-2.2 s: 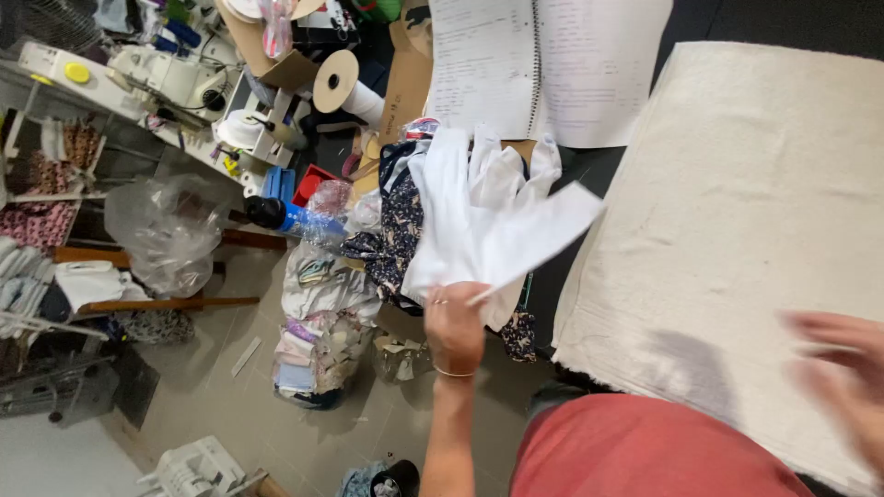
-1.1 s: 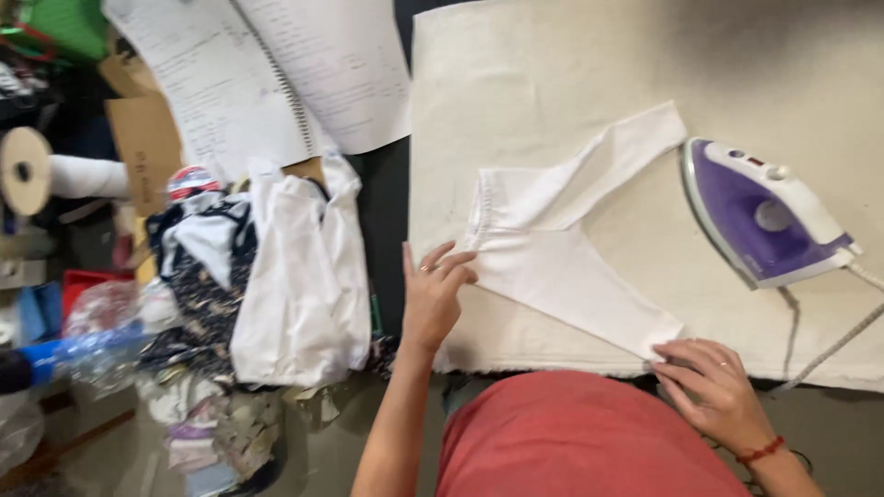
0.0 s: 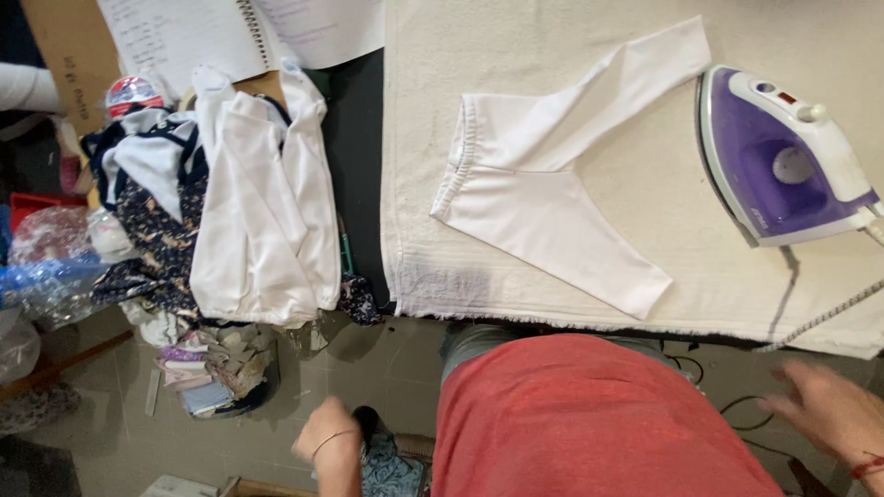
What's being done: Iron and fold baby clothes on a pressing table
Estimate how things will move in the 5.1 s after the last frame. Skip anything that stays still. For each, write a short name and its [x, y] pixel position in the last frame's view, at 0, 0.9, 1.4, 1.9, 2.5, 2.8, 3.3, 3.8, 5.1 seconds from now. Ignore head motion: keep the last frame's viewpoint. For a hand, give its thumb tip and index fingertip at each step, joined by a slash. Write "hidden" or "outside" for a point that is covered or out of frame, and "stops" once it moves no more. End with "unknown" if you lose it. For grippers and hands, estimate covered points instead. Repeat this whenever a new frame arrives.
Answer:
white baby pants: [541, 173] [541, 173] [541, 173] [541, 173] [532, 167] [543, 168] [544, 166] [543, 162] [642, 265]
purple and white iron: [780, 156] [780, 156] [780, 156] [780, 156] [579, 251] [630, 271] [556, 239] [514, 238] [816, 213]
left hand: [345, 423]/[343, 420] [381, 344]/[394, 339] [461, 308]/[461, 281] [594, 298]/[596, 226] [451, 196]/[431, 185] [446, 195]/[433, 185] [437, 193]/[433, 184] [439, 190]/[435, 182] [627, 350]/[657, 370]
right hand: [760, 404]/[778, 379] [679, 341]/[688, 317] [515, 175]/[516, 175] [805, 153]/[819, 112] [562, 258]/[568, 207] [608, 285]/[619, 232] [542, 254]/[534, 203] [506, 260]/[498, 211] [629, 288]/[613, 265]

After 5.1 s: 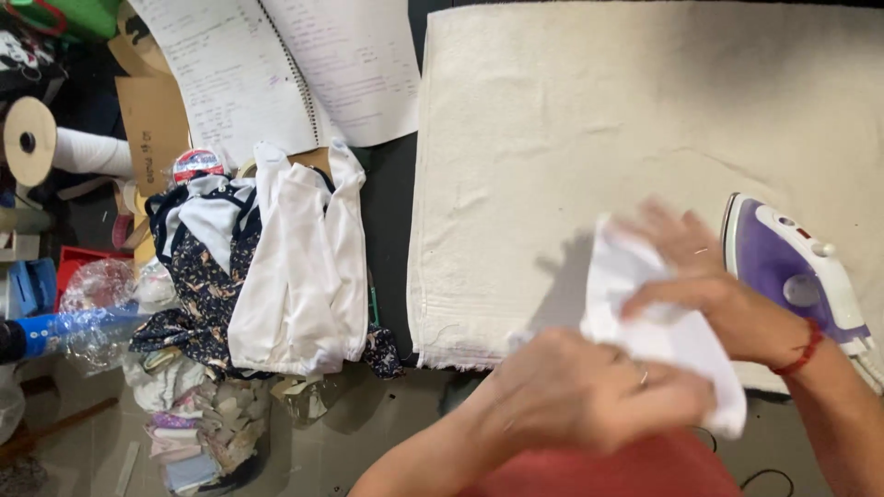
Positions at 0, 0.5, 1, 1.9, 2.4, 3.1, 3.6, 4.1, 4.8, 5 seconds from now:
white baby pants: [649, 311] [528, 244] [522, 246] [508, 256] [513, 244] [549, 266] [576, 273] [538, 147] [508, 272] [508, 275]
purple and white iron: [790, 269] [790, 269] [657, 269] [542, 223] [624, 268] [712, 207] [724, 216] stops
left hand: [649, 368]/[675, 381] [499, 176]/[491, 167] [478, 181]/[474, 182] [467, 181]/[469, 183] [480, 183]/[469, 183] [526, 234]/[543, 206] [564, 266]/[594, 239] [451, 147]/[457, 149] [454, 371]/[454, 349] [458, 351]/[446, 344]
right hand: [642, 327]/[626, 307] [741, 306]/[744, 286] [666, 277]/[668, 237] [533, 221]/[531, 187] [614, 267]/[614, 231] [666, 207]/[692, 200] [621, 241]/[603, 249] [631, 139]/[636, 126] [588, 246]/[569, 229] [564, 197]/[570, 184]

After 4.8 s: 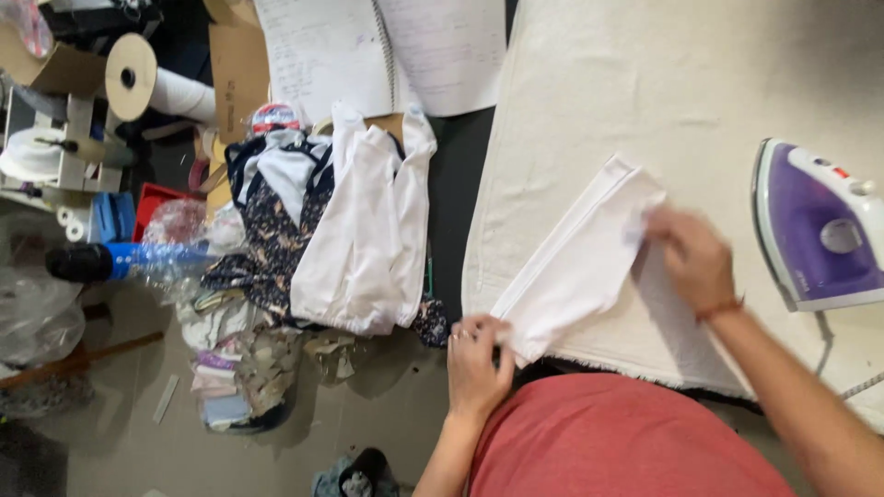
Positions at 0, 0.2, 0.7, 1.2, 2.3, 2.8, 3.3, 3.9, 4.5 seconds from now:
white baby pants: [580, 260] [578, 263] [578, 254] [579, 249] [573, 255] [579, 256] [579, 256] [622, 216] [712, 219]
left hand: [506, 353]/[508, 331] [510, 334]/[499, 326] [520, 330]/[509, 321] [548, 354]/[535, 353] [510, 326]/[487, 323] [507, 318]/[488, 324] [513, 322]/[501, 333] [624, 203]/[588, 175] [734, 226]/[714, 224]
right hand: [662, 244]/[645, 224] [641, 190]/[650, 177] [616, 260]/[632, 258] [731, 402]/[749, 406] [602, 301]/[615, 292] [602, 296]/[616, 290] [569, 321]/[559, 277] [622, 253]/[625, 243] [729, 273]/[710, 223]

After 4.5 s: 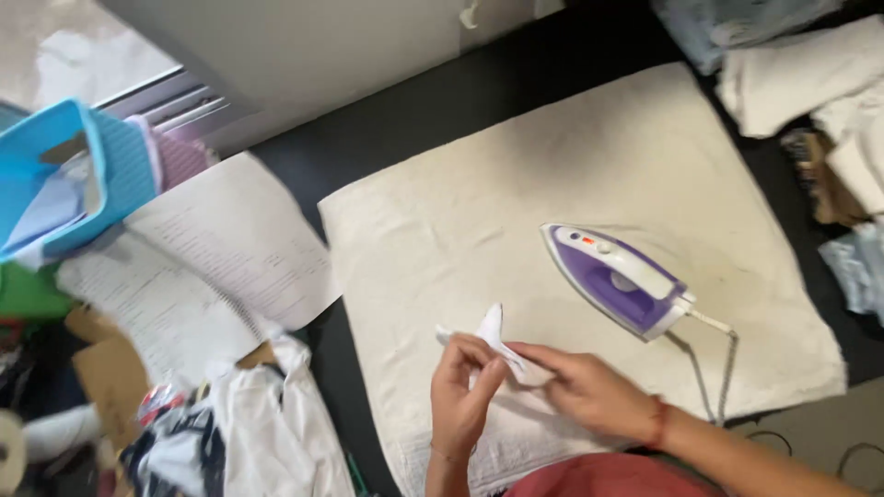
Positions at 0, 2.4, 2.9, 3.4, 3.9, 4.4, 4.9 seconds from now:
white footed baby pants: [269, 435] [269, 435] [269, 435] [285, 461] outside outside [451, 333]

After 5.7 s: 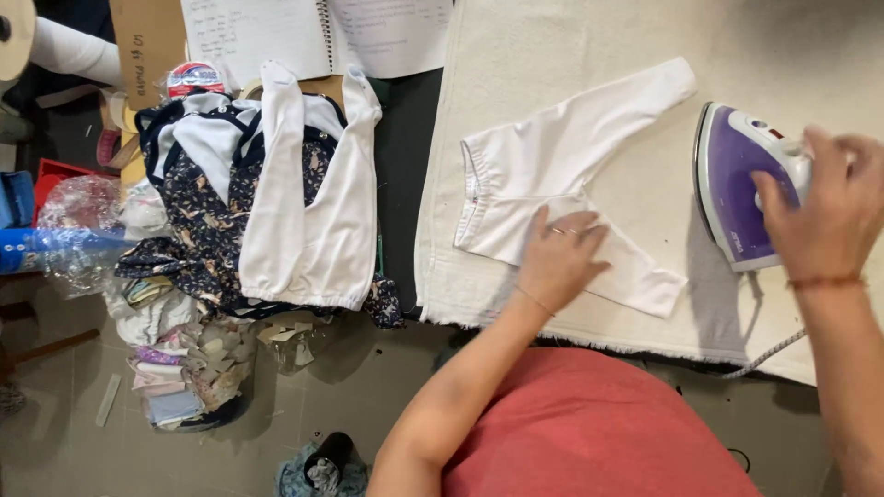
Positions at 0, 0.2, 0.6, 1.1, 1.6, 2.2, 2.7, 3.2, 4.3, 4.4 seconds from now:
purple and white iron: [753, 186] [753, 186] [753, 186] [752, 187] [584, 249] [619, 259] [553, 250] [549, 243] [801, 228] [801, 228]
white footed baby pants: [552, 193] [552, 193] [563, 194] [548, 188] [548, 188] [548, 188] [548, 188] [548, 188] [627, 338] [583, 293]
left hand: [604, 263]/[598, 225] [612, 277]/[612, 221] [627, 292]/[631, 229] [618, 304]/[627, 301] [502, 291]/[497, 293] [346, 327]/[347, 331] [348, 322]/[350, 327] [382, 301]/[381, 298] [618, 266]/[643, 271] [548, 201]/[563, 188]
right hand: [769, 179]/[802, 156] [699, 293]/[694, 260] [698, 283]/[689, 273] [757, 169]/[795, 133] [580, 256]/[578, 218] [612, 269]/[612, 226] [547, 266]/[533, 223] [538, 258]/[532, 217] [663, 306]/[689, 294] [673, 298]/[684, 304]

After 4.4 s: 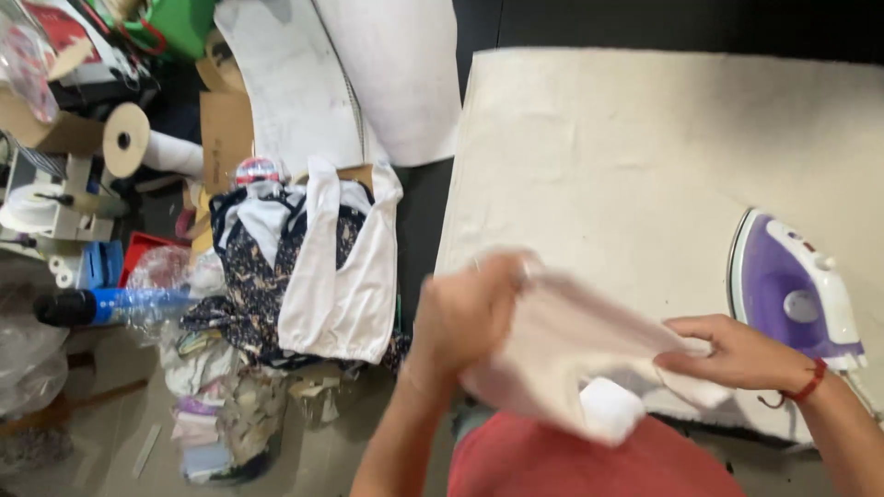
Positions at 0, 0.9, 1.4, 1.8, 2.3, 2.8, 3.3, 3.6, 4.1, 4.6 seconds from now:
purple and white iron: [794, 290] [794, 290] [794, 290] [772, 281] [563, 249] [564, 267] [608, 288] [559, 253] [562, 228] [658, 294]
white footed baby pants: [573, 352] [549, 256] [551, 261] [532, 265] [532, 265] [532, 265] [532, 265] [532, 265] [532, 265] [542, 261]
left hand: [515, 275]/[527, 264] [537, 318]/[563, 250] [639, 353]/[637, 266] [636, 352]/[663, 346] [519, 313]/[499, 272] [513, 311]/[500, 275] [510, 312]/[502, 279] [513, 312]/[501, 278] [489, 253]/[472, 232] [494, 227]/[470, 219]
right hand: [657, 359]/[670, 365] [659, 312]/[698, 272] [680, 333]/[724, 286] [756, 268]/[790, 242] [556, 261]/[552, 229] [557, 274]/[552, 237] [598, 289]/[595, 249] [548, 253]/[547, 221] [537, 222]/[549, 194] [645, 295]/[645, 258]

